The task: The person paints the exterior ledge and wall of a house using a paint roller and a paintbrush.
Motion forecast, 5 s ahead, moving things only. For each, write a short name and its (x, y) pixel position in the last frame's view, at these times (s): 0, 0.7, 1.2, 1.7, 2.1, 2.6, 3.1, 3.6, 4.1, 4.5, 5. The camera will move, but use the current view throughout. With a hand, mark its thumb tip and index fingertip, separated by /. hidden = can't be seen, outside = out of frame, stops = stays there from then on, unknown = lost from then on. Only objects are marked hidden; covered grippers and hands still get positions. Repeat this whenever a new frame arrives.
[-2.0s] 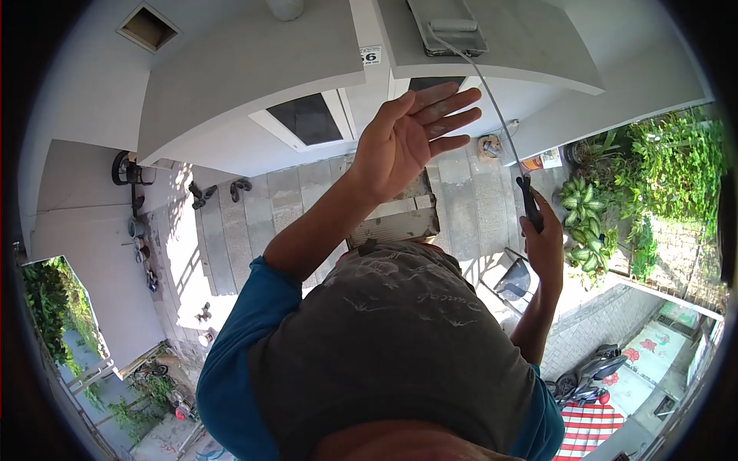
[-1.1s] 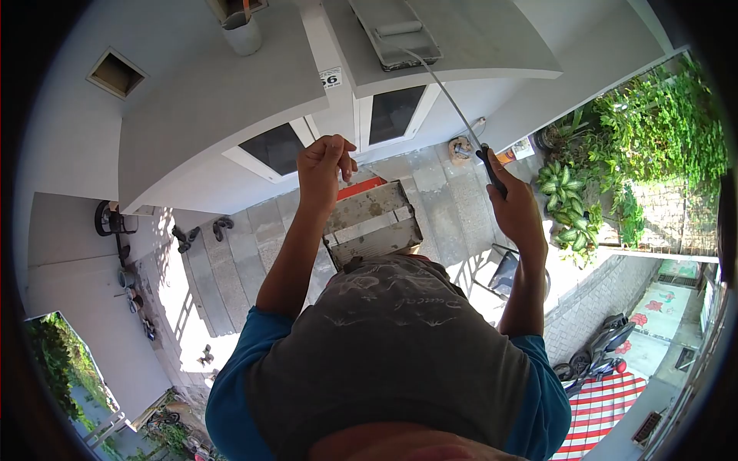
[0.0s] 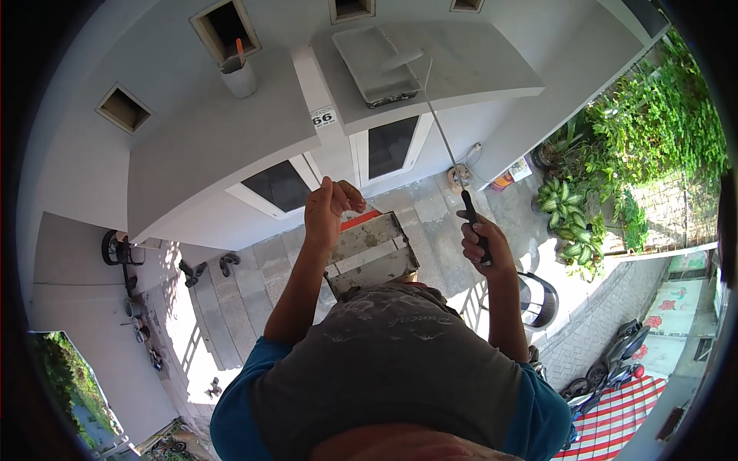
long paint roller with black handle: (450, 156) (454, 158) (437, 154) (497, 156) (613, 128) hidden hidden hidden hidden hidden outside
left hand: (321, 178)/(343, 209) (321, 180)/(342, 209) (328, 181)/(355, 207) (350, 168)/(375, 189) (363, 155)/(388, 176) (372, 127)/(396, 146) (318, 147)/(343, 158) (346, 132)/(369, 146) (352, 129)/(373, 142) (346, 131)/(368, 144) (357, 128)/(378, 143)
right hand: (477, 225)/(460, 213) (490, 211)/(482, 184) (462, 211)/(459, 189) (496, 239)/(492, 228) (598, 208)/(591, 196) outside unknown

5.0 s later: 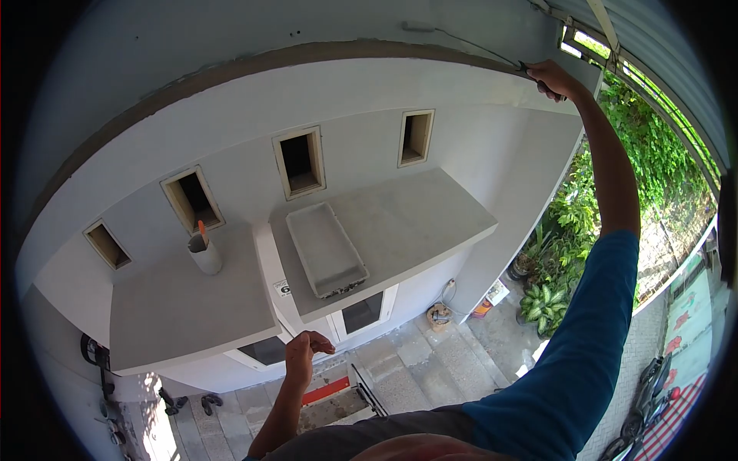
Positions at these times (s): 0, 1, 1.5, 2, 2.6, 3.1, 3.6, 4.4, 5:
long paint roller with black handle: (498, 55) (488, 22) (497, 7) (503, 50) (505, 63) (504, 49) (492, 11) (489, 32) outside
left hand: (302, 334)/(325, 343) (293, 336)/(317, 343) (287, 333)/(309, 339) (287, 333)/(311, 341) (288, 337)/(310, 345) (272, 343)/(296, 350) (283, 335)/(306, 343) (279, 346)/(305, 353) (272, 342)/(299, 347)
right hand: (530, 71)/(522, 65) (511, 41)/(507, 49) (505, 14)/(511, 25) (530, 66)/(524, 64) (537, 74)/(532, 77) (532, 64)/(530, 70) (507, 23)/(513, 35) (517, 53)/(512, 59) (472, 10)/(471, 6)

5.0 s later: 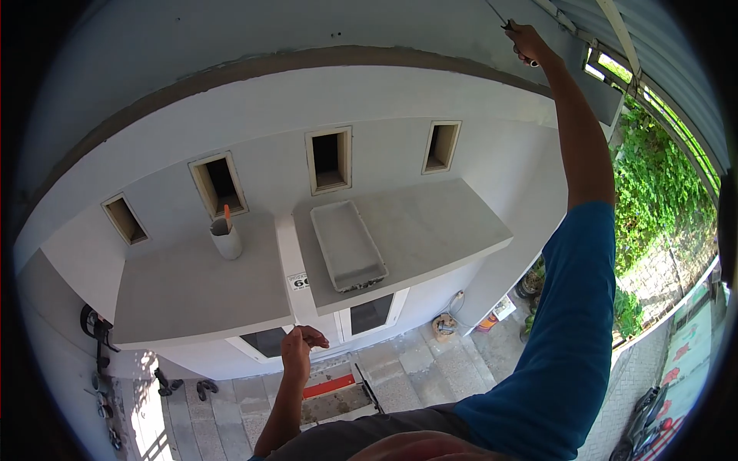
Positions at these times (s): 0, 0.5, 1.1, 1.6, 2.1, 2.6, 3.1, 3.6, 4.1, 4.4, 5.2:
long paint roller with black handle: (496, 12) (507, 35) (506, 68) (496, 12) (495, 35) (496, 57) (500, 35) (505, 72) (510, 16) (517, 65) (513, 17)
left hand: (292, 328)/(316, 336) (301, 327)/(324, 336) (312, 328)/(335, 338) (301, 329)/(325, 338) (303, 336)/(327, 344) (293, 338)/(319, 345) (288, 335)/(313, 343) (298, 331)/(321, 340) (290, 324)/(314, 333) (302, 325)/(325, 334) (286, 322)/(310, 330)
right hand: (506, 30)/(505, 27) (526, 57)/(523, 43) (533, 89)/(527, 73) (506, 25)/(503, 11) (514, 54)/(510, 40) (522, 76)/(515, 68) (512, 55)/(508, 42) (535, 89)/(528, 80) (515, 24)/(513, 22) (545, 81)/(539, 74) (529, 33)/(531, 41)

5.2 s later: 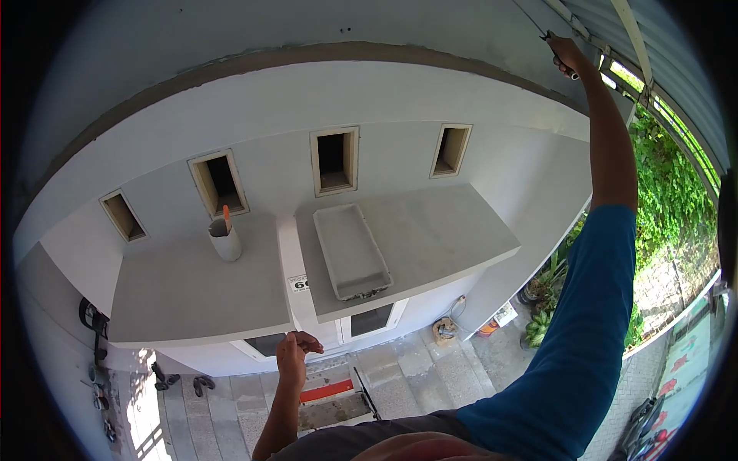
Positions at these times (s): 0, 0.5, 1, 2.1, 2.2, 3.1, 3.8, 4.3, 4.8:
long paint roller with black handle: (532, 21) (546, 73) (541, 21) (546, 29) (544, 28) (518, 40) outside (507, 49) (510, 57)
left hand: (286, 333)/(311, 341) (299, 330)/(323, 340) (291, 330)/(315, 339) (282, 332)/(306, 340) (281, 334)/(304, 342) (272, 344)/(297, 352) unknown
right hand: (548, 37)/(549, 46) (572, 94)/(567, 84) (547, 27)/(550, 40) (552, 35)/(552, 46) (551, 36)/(555, 49) (541, 63)/(535, 55) outside/(511, 1) (532, 75)/(529, 62) (536, 77)/(533, 72)

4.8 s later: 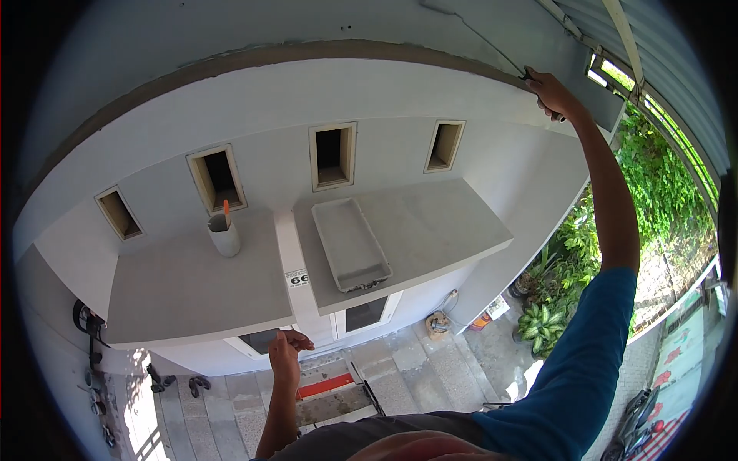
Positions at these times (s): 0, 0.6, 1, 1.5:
long paint roller with black handle: (506, 58) (512, 11) (506, 42) (509, 13)
right hand: (530, 77)/(528, 72) (520, 16)/(517, 15) (528, 62)/(523, 59) (518, 28)/(517, 23)

